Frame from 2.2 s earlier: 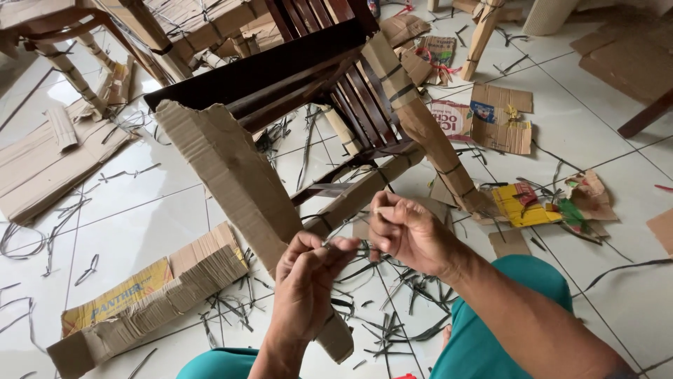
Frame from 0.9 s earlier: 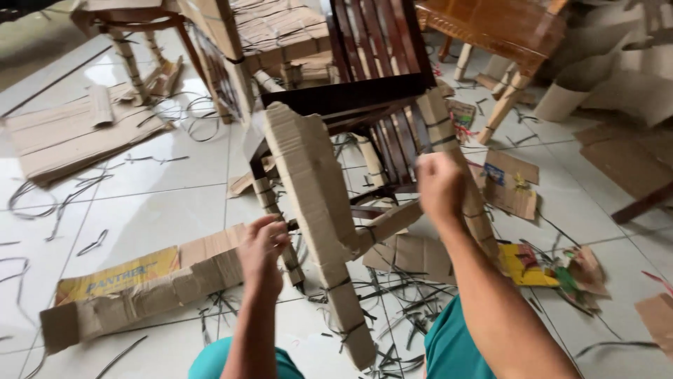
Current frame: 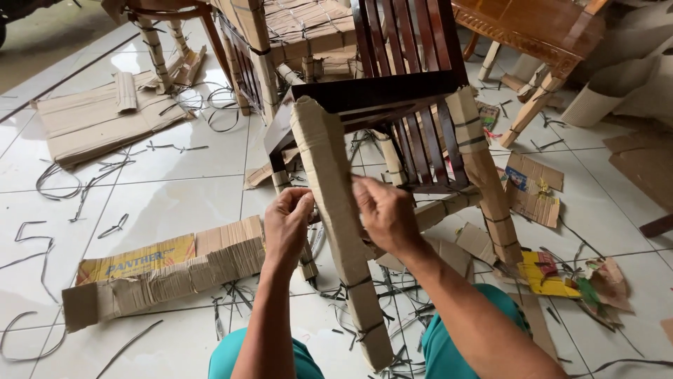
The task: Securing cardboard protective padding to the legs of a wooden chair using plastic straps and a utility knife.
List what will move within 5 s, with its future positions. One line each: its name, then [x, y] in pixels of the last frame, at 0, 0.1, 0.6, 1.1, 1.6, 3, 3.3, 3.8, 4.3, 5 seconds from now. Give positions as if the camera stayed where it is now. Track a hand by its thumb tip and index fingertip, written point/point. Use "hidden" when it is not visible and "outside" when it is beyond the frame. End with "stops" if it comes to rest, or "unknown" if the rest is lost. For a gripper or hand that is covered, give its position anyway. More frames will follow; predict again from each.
brown cardboard leg padding: [328, 174] [324, 173] [324, 169] [322, 166] [322, 165] [351, 141] [361, 153] [368, 150] stops
thin black plastic strap: [313, 200] [313, 195] [344, 178] [278, 143] [330, 126] [329, 127] [317, 131] [334, 132] [337, 132] [336, 139]
left hand: [312, 195]/[315, 194] [311, 191]/[314, 190] [315, 183]/[307, 165] [269, 141]/[272, 124] [304, 123]/[289, 103] [336, 159]/[306, 120] [318, 139]/[320, 132] [329, 140]/[337, 132] [334, 139]/[341, 144] [323, 136]/[322, 134]
right hand: [357, 187]/[350, 188] [338, 200]/[346, 197] [353, 183]/[346, 174] [354, 158]/[341, 156] [337, 138]/[325, 126] [329, 126]/[327, 140] [328, 128]/[326, 135] [342, 137]/[331, 116] [346, 127]/[340, 124] [346, 133]/[351, 143]

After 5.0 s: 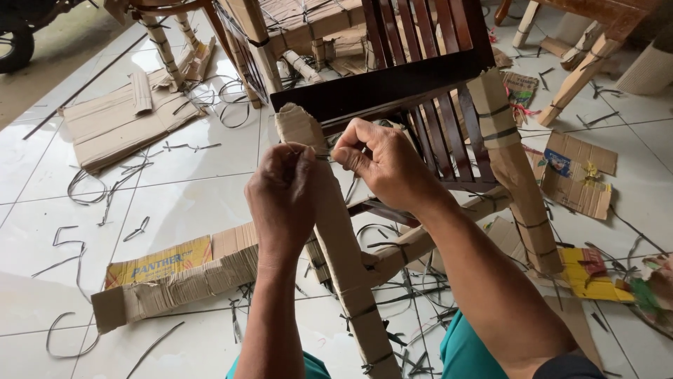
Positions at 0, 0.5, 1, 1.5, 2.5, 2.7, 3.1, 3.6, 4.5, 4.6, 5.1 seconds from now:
thin black plastic strap: [322, 156] [315, 156] [316, 161] [309, 159] [306, 172] [311, 171] [315, 171] [309, 155] [306, 174] [310, 175] [307, 161]
left hand: [306, 152]/[307, 150] [295, 154]/[296, 155] [303, 155]/[300, 157] [298, 154]/[298, 152] [295, 177]/[287, 158] [312, 188]/[310, 161] [307, 174]/[311, 180] [301, 155]/[299, 156] [309, 189]/[296, 163] [315, 182]/[308, 171] [296, 153]/[300, 159]
right hand: [332, 149]/[340, 160] [321, 157]/[321, 147] [318, 163]/[323, 168] [317, 160]/[313, 158] [319, 165]/[312, 175] [323, 164]/[318, 175] [320, 163]/[318, 173] [319, 166]/[311, 167] [320, 163]/[314, 171] [320, 161]/[314, 169] [319, 167]/[314, 169]

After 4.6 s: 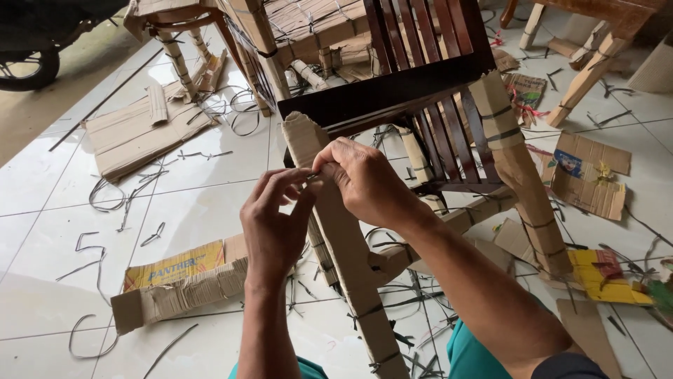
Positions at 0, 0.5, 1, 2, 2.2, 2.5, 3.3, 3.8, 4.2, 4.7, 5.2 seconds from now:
left hand: [318, 183]/[311, 173] [299, 156]/[304, 163] [288, 194]/[299, 174] [304, 178]/[305, 186] [298, 181]/[299, 194] [292, 172]/[302, 183] [280, 171]/[294, 184] [300, 155]/[303, 173] [319, 178]/[318, 176] [314, 170]/[317, 171] [307, 176]/[290, 156]
right hand: [322, 164]/[316, 171] [321, 169]/[316, 172] [326, 169]/[326, 178] [322, 164]/[331, 170] [337, 153]/[347, 160] [328, 155]/[338, 180] [348, 127]/[345, 154] [335, 151]/[341, 174] [314, 175]/[321, 183] [322, 157]/[322, 167] [314, 174]/[311, 169]

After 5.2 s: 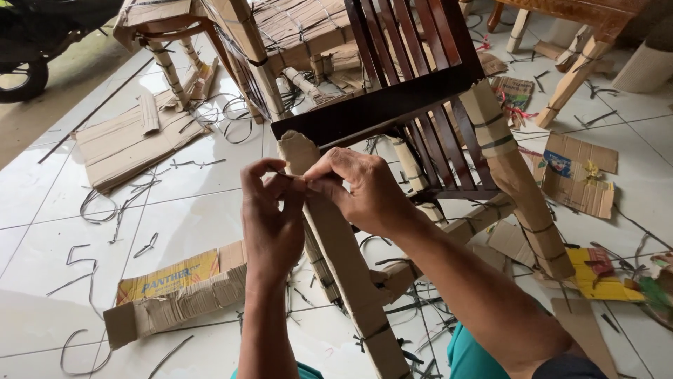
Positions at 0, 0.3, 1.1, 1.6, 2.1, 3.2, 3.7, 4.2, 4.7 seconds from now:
dark wooden slatted chair: [413, 122] [413, 122] [413, 122] [413, 122] [413, 122] [413, 122] [413, 122] [413, 122] [439, 136]
thin black plastic strap: [302, 179] [308, 181] [303, 188] [309, 185] [312, 189] [315, 189] [312, 188] stops
left hand: [300, 185]/[282, 166] [309, 194]/[274, 166] [299, 197]/[276, 176] [309, 193]/[310, 189] [306, 197]/[308, 200] [287, 206]/[296, 215] [290, 194]/[297, 195] [275, 205]/[271, 204] [357, 239]/[353, 220]
right hand: [306, 183]/[304, 178] [309, 175]/[307, 170] [309, 184]/[309, 187] [312, 180]/[314, 186] [313, 179]/[321, 183] [330, 173]/[337, 178] [320, 170]/[329, 182] [345, 160]/[347, 155] [334, 279]/[348, 246]

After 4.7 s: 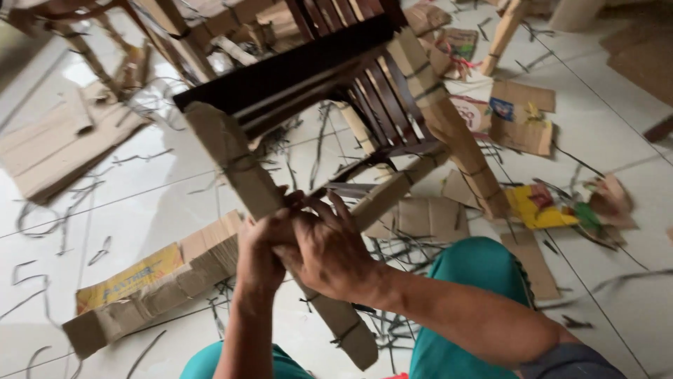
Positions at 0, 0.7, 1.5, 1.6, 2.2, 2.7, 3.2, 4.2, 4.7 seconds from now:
dark wooden slatted chair: [352, 86] [328, 138] [317, 160] [314, 159] [339, 156] [330, 147] [324, 135] [336, 154] [319, 151]
brown cardboard leg padding: [248, 179] [256, 208] [260, 226] [261, 224] [264, 217] [263, 206] [263, 188] [270, 202] [269, 191]
left hand: [289, 205]/[286, 187] [241, 208]/[291, 199] [254, 217]/[279, 201] [258, 223]/[277, 210] [189, 268]/[196, 277] [245, 302]/[246, 294] [261, 317]/[251, 309] [146, 344]/[152, 344] [155, 372]/[157, 372]
right hand: [272, 248]/[284, 214] [312, 273]/[316, 237] [316, 279]/[319, 235] [318, 281]/[320, 235] [324, 278]/[317, 233] [327, 280]/[324, 235] [326, 276]/[322, 234] [331, 262]/[329, 226] [327, 259]/[328, 224]

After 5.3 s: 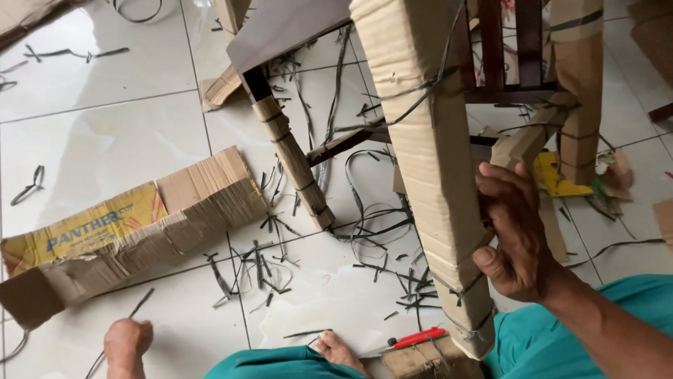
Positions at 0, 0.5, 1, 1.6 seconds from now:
dark wooden slatted chair: [492, 63] [486, 78] [484, 72] [537, 18]
brown cardboard leg padding: [429, 137] [437, 133] [430, 129] [418, 129]
short black plastic strap: [135, 311] [180, 311] [199, 302] [256, 203]
left hand: [143, 325]/[133, 334] [206, 328]/[204, 309] [222, 320]/[208, 329] [245, 229]/[244, 224]
right hand: [485, 254]/[470, 213] [486, 245]/[471, 197] [489, 241]/[470, 193] [478, 241]/[472, 202]

